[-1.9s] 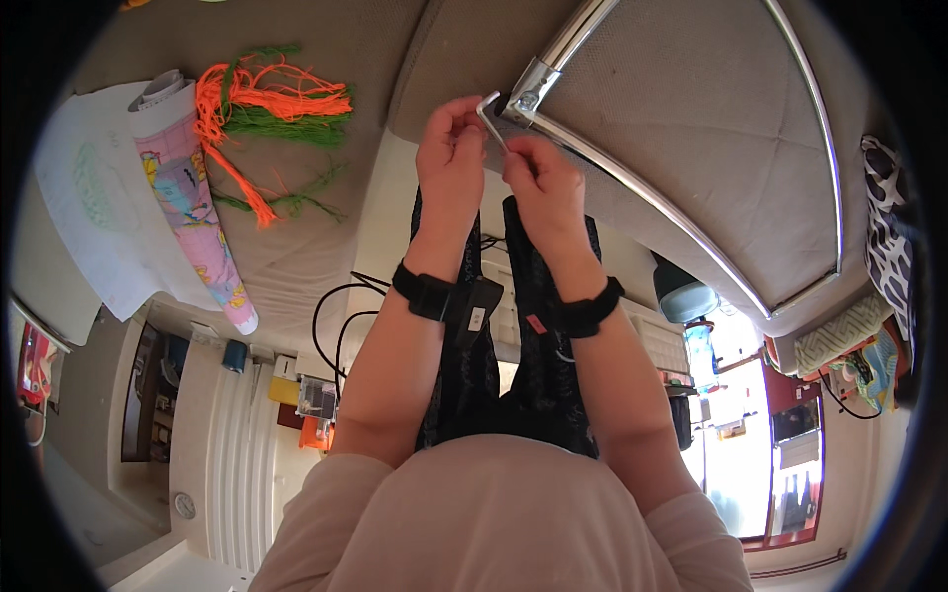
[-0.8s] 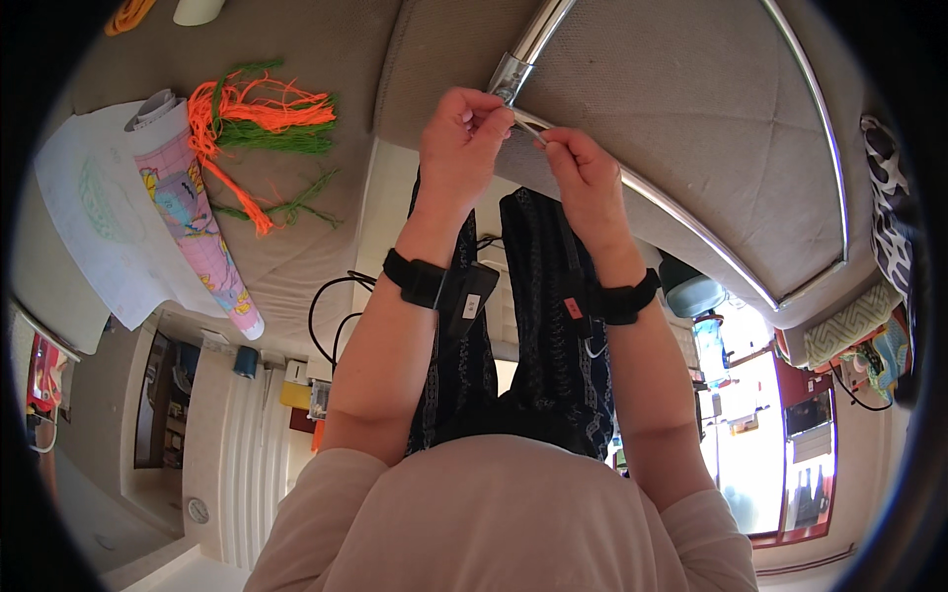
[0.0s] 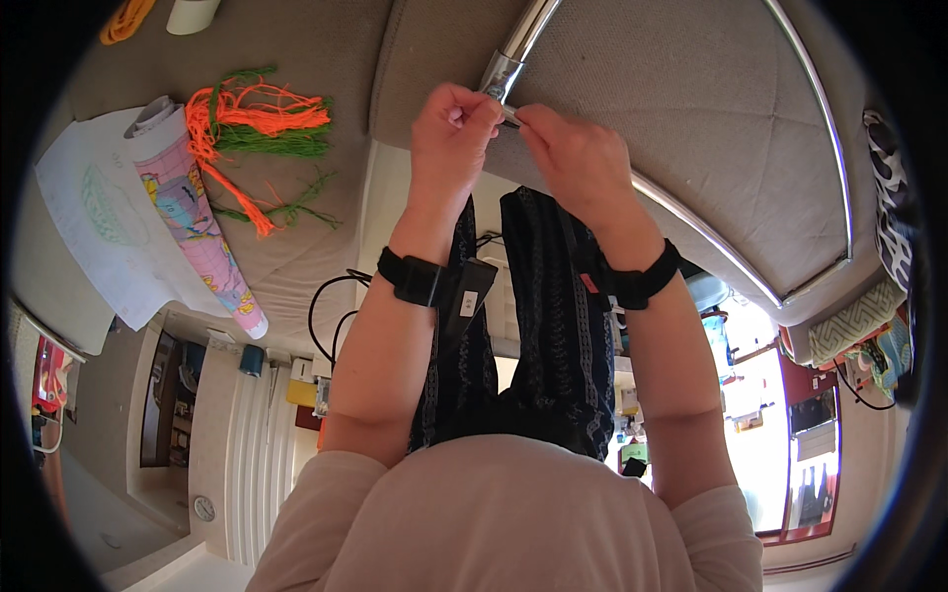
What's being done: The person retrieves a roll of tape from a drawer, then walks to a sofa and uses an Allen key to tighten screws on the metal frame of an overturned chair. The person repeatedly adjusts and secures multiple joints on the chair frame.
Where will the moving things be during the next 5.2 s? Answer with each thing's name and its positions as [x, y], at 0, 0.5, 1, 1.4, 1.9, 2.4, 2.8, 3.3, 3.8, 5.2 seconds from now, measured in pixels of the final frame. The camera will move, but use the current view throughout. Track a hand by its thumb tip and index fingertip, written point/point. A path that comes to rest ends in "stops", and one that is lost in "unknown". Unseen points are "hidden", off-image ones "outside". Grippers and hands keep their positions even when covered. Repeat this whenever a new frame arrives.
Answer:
silver Allen key: [511, 118] [523, 111] [500, 102] [507, 76] [493, 109] [479, 142] [520, 124] [454, 80] [505, 95] [687, 284]
left hand: [497, 104]/[489, 103] [503, 101]/[488, 101] [514, 112]/[474, 100] [524, 118]/[486, 90] [533, 107]/[486, 90] [456, 149]/[436, 114] [455, 173]/[454, 149] [459, 158]/[456, 139] [440, 158]/[438, 139] [428, 81]/[411, 83]
right hand: [523, 132]/[522, 123] [545, 113]/[547, 116] [530, 115]/[525, 108] [539, 90]/[538, 83] [501, 100]/[456, 97] [512, 135]/[505, 128] [532, 119]/[527, 116] [507, 113]/[494, 110] [526, 133]/[517, 132] [701, 272]/[699, 272]

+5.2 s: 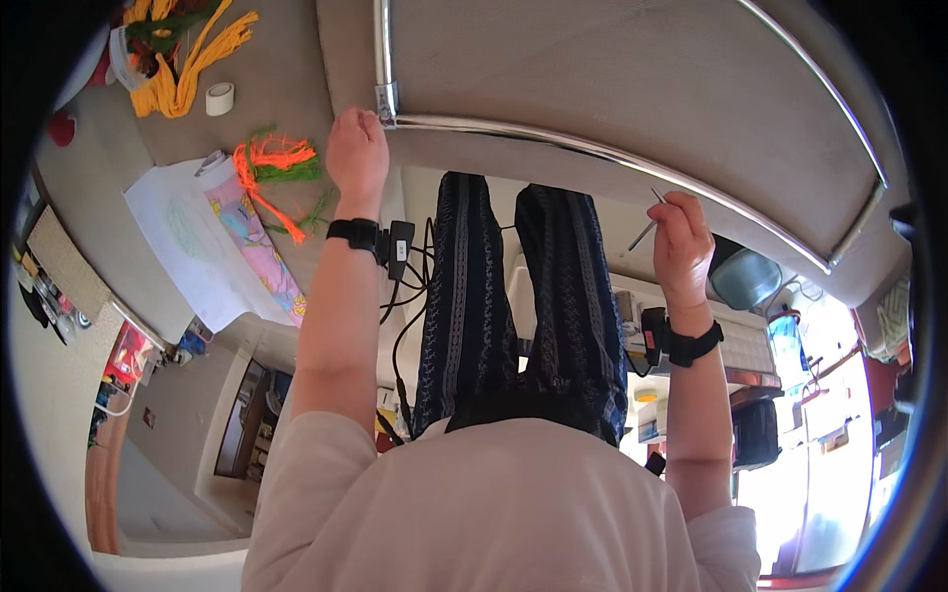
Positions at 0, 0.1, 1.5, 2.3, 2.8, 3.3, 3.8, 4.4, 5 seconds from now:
silver Allen key: [646, 231] [652, 238] [814, 254] [812, 252] [814, 252] [810, 246] [805, 235] [821, 253] [818, 258]
left hand: [369, 113]/[364, 118] [377, 115]/[370, 118] [804, 247]/[826, 241] [800, 248]/[822, 238] [801, 249]/[823, 239] [788, 246]/[816, 236] [786, 240]/[814, 233] [792, 242]/[822, 230] [781, 242]/[802, 237]
right hand: [663, 215]/[654, 213] [673, 223]/[665, 221] [815, 254]/[813, 253] [808, 254]/[812, 262] [811, 256]/[814, 261] [807, 258]/[811, 253] [802, 254]/[805, 247] [812, 247]/[825, 261] [813, 246]/[813, 255]

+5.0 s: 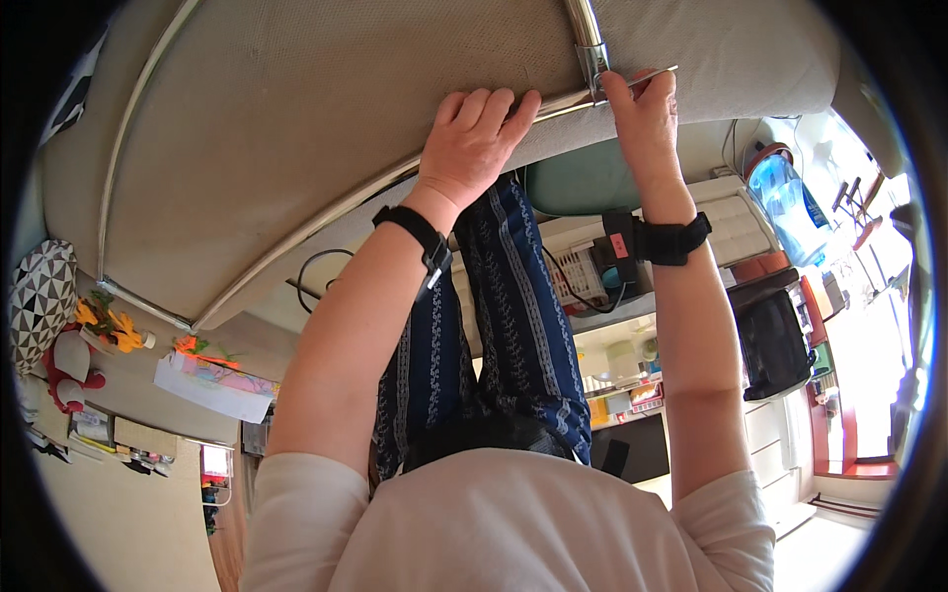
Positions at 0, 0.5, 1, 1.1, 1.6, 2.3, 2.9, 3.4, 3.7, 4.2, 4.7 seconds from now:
silver Allen key: [643, 80] [655, 81] [633, 75] [627, 74] [618, 90] [633, 93] [629, 99] [624, 105] [620, 100] [643, 68] hidden
chrome tubular frame: [378, 182] [378, 182] [378, 182] [378, 182] [372, 154] [401, 152] [434, 154] [451, 163] [464, 157] [519, 161] [498, 164]
left hand: [517, 129]/[538, 89] [516, 132]/[542, 101] [632, 83]/[664, 74] [632, 71]/[650, 71] [610, 73]/[619, 69] [622, 83]/[637, 72] [617, 85]/[627, 74] [619, 92]/[632, 83] [612, 93]/[627, 80] [595, 30]/[655, 42] outside
right hand: [601, 74]/[635, 80] [620, 75]/[640, 74] [600, 75]/[632, 60] [591, 78]/[628, 61] [565, 88]/[618, 75] [587, 90]/[623, 90] [590, 97]/[627, 91] [586, 102]/[624, 97] [587, 100]/[619, 95] [618, 88]/[660, 68] [628, 28]/[620, 42]

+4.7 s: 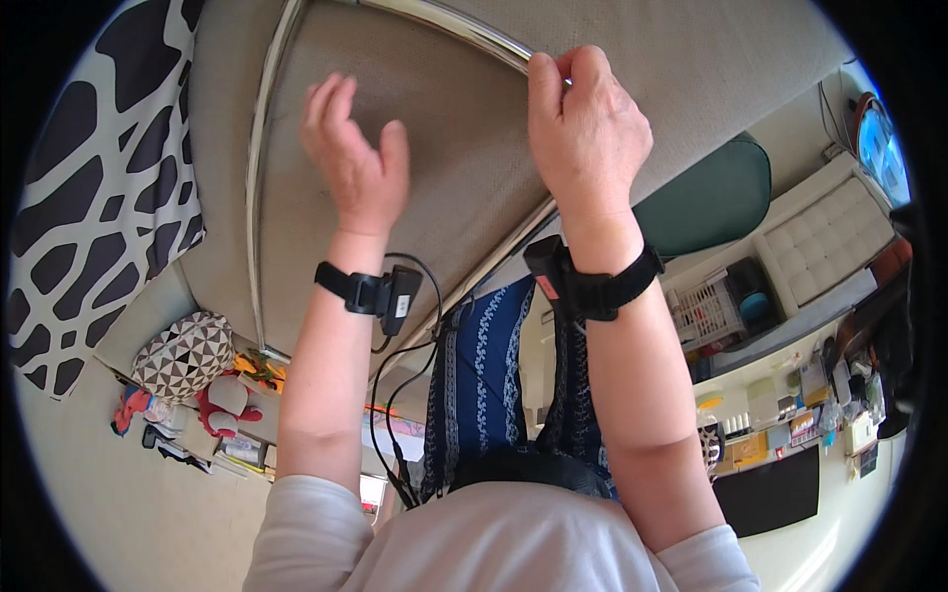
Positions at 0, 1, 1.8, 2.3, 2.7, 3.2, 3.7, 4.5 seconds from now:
silver Allen key: hidden hidden hidden [569, 108] [530, 145] [554, 157] [564, 86] [503, 74]
chrome tubular frame: [481, 271] [481, 271] [481, 271] [481, 271] [462, 255] [471, 255] [407, 304] [392, 321]
left hand: [398, 114]/[361, 68] [615, 145]/[635, 112] [592, 124]/[613, 126] [476, 193]/[434, 144] [269, 140]/[231, 124] [276, 135]/[253, 133] [295, 106]/[272, 97] [307, 111]/[286, 115]
right hand: [540, 59]/[559, 72] [534, 114]/[551, 90] [554, 107]/[552, 95] [553, 93]/[538, 92] [555, 134]/[541, 121] [584, 153]/[578, 135] [584, 97]/[587, 65] [400, 48]/[402, 3]

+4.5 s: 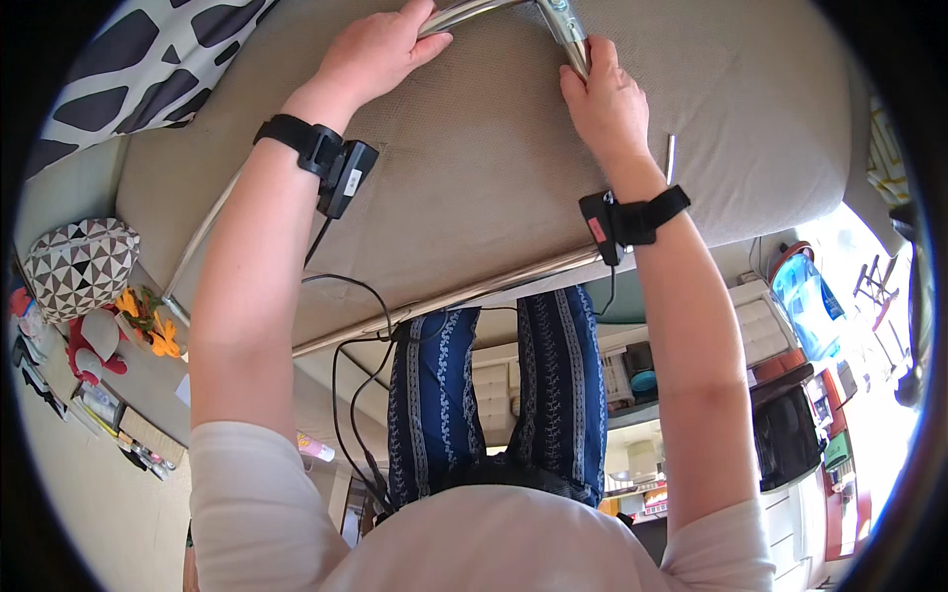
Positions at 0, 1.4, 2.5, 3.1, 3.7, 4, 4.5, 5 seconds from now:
chrome tubular frame: [437, 302] [354, 322] [381, 316] [421, 302] [418, 293] [413, 303] [420, 304] [416, 298]
left hand: [432, 52]/[405, 40] [311, 383]/[284, 377] [445, 317]/[440, 293] [523, 274]/[490, 269] [534, 284]/[513, 266] [515, 274]/[493, 264] [571, 263]/[548, 251] [561, 262]/[536, 255]
right hand: [559, 70]/[584, 41] [577, 129]/[567, 84] [683, 230]/[688, 226] [596, 162]/[626, 150] [605, 155]/[631, 151] [596, 158]/[622, 158] [588, 158]/[613, 161] [584, 153]/[610, 161]

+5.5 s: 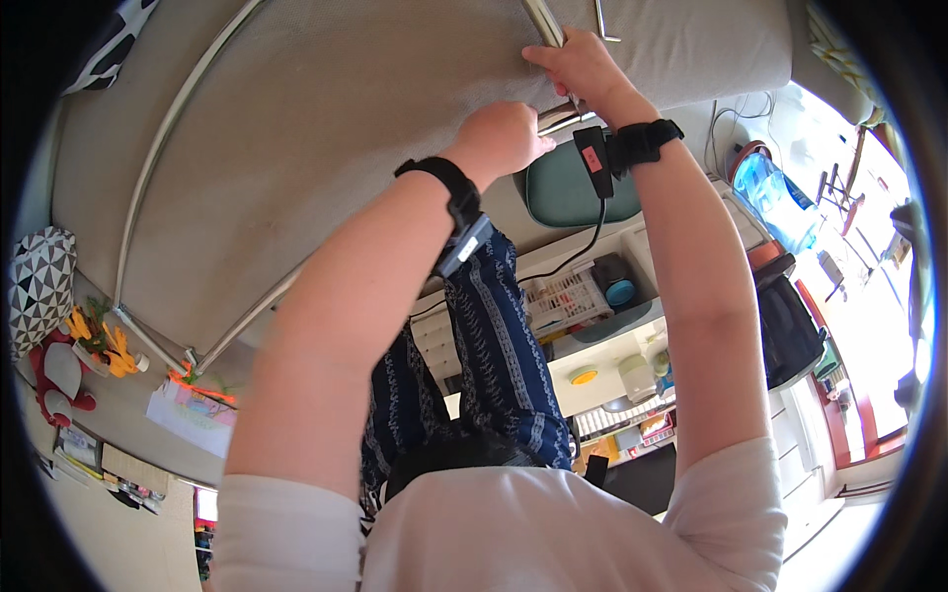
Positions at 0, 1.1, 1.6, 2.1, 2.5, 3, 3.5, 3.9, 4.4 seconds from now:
silver Allen key: [600, 21] [600, 21] [588, 69] [575, 116] [572, 107] [570, 103] [570, 103] [562, 94] hidden
chrome tubular frame: [378, 215] [377, 189] [389, 201] [414, 176] [409, 174] [407, 172] [406, 171] [386, 188] [361, 206]
left hand: [550, 147]/[522, 133] [501, 139]/[479, 128] [513, 149]/[496, 144] [504, 155]/[485, 148] [495, 153]/[475, 146] [494, 151]/[474, 145] [492, 150]/[474, 146] [488, 141]/[472, 138] [505, 140]/[475, 135]
right hand: [523, 54]/[546, 65] [584, 39]/[593, 50] [629, 47]/[628, 58] [596, 127]/[593, 131] [587, 114]/[583, 119] [581, 108]/[577, 116] [576, 103]/[572, 112] [556, 101]/[564, 100] [526, 115]/[553, 104]

